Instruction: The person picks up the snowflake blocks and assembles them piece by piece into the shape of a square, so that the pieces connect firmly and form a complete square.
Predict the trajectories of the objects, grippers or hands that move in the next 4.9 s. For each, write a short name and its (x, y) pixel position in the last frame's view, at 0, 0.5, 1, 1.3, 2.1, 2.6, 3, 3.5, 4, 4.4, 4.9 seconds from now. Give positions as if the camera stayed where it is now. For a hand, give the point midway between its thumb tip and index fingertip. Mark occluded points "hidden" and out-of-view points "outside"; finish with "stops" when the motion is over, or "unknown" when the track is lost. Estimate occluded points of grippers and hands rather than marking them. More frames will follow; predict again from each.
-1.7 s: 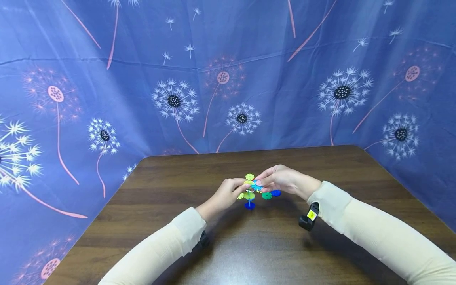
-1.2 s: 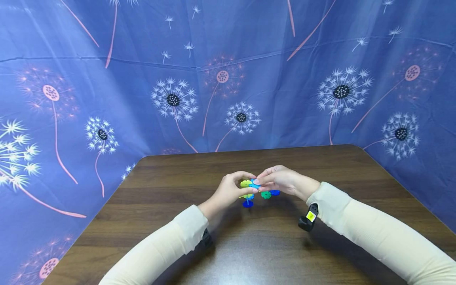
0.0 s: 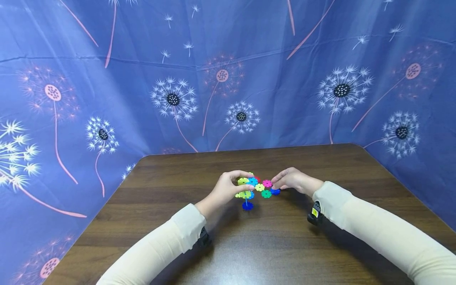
dark blue snowflake block: (276, 192) (277, 194) (276, 193) (276, 193) (271, 184) (265, 184) (263, 184) (262, 184) (260, 184) stops
right hand: (277, 187) (279, 193) (278, 195) (279, 195) (276, 185) (269, 185) (268, 186) (267, 186) (265, 187) (268, 189) (269, 190)

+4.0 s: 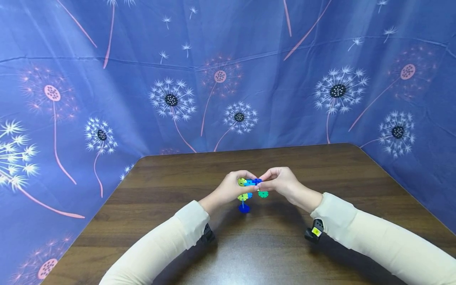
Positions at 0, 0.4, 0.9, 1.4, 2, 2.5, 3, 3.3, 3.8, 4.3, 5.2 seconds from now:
green snowflake block: (263, 194) (263, 194) (263, 194) (263, 194) (261, 193) (260, 190) (263, 186) (263, 183) (263, 183) (263, 185) (256, 185)
right hand: (263, 186) (265, 188) (267, 189) (268, 194) (267, 195) (266, 191) (267, 185) (266, 182) (266, 182) (266, 183) (260, 183)

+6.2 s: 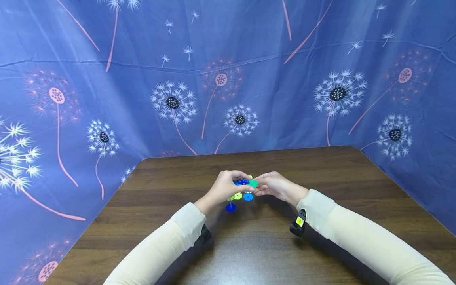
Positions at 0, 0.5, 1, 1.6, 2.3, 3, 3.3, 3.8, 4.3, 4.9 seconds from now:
yellow-green snowflake block: (238, 196) (238, 196) (238, 195) (237, 194) hidden hidden (250, 175) (258, 178) stops
right hand: (256, 184) (245, 189) (240, 195) (238, 197) (241, 195) (250, 183) (254, 178) (261, 180) stops

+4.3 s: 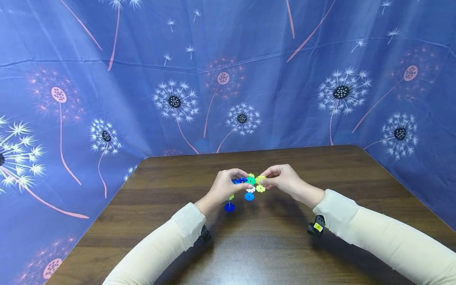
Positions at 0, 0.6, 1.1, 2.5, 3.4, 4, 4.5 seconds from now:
multicolored snowflake block assembly: (232, 196) (235, 194) (241, 197) (251, 200) stops
dark blue snowflake block: (241, 180) (244, 178) (246, 184) (244, 192) stops
yellow-green snowflake block: (261, 180) (260, 178) (259, 173) (245, 182) stops
light blue snowflake block: (249, 196) (249, 196) (249, 196) (249, 196) (249, 196) (250, 190) (253, 185)
right hand: (264, 183) (264, 181) (262, 176) (260, 182) (253, 198) (254, 189) (258, 184)

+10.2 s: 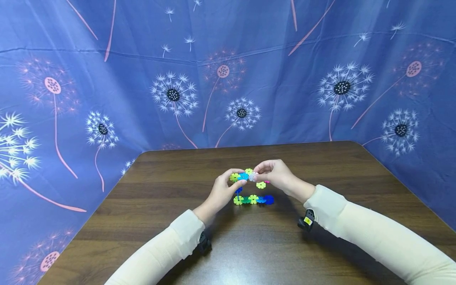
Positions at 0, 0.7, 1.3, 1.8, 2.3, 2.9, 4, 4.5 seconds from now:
right hand: (258, 178) (256, 178) (261, 177) (266, 181) (265, 185) (264, 184) (267, 176) (264, 178)

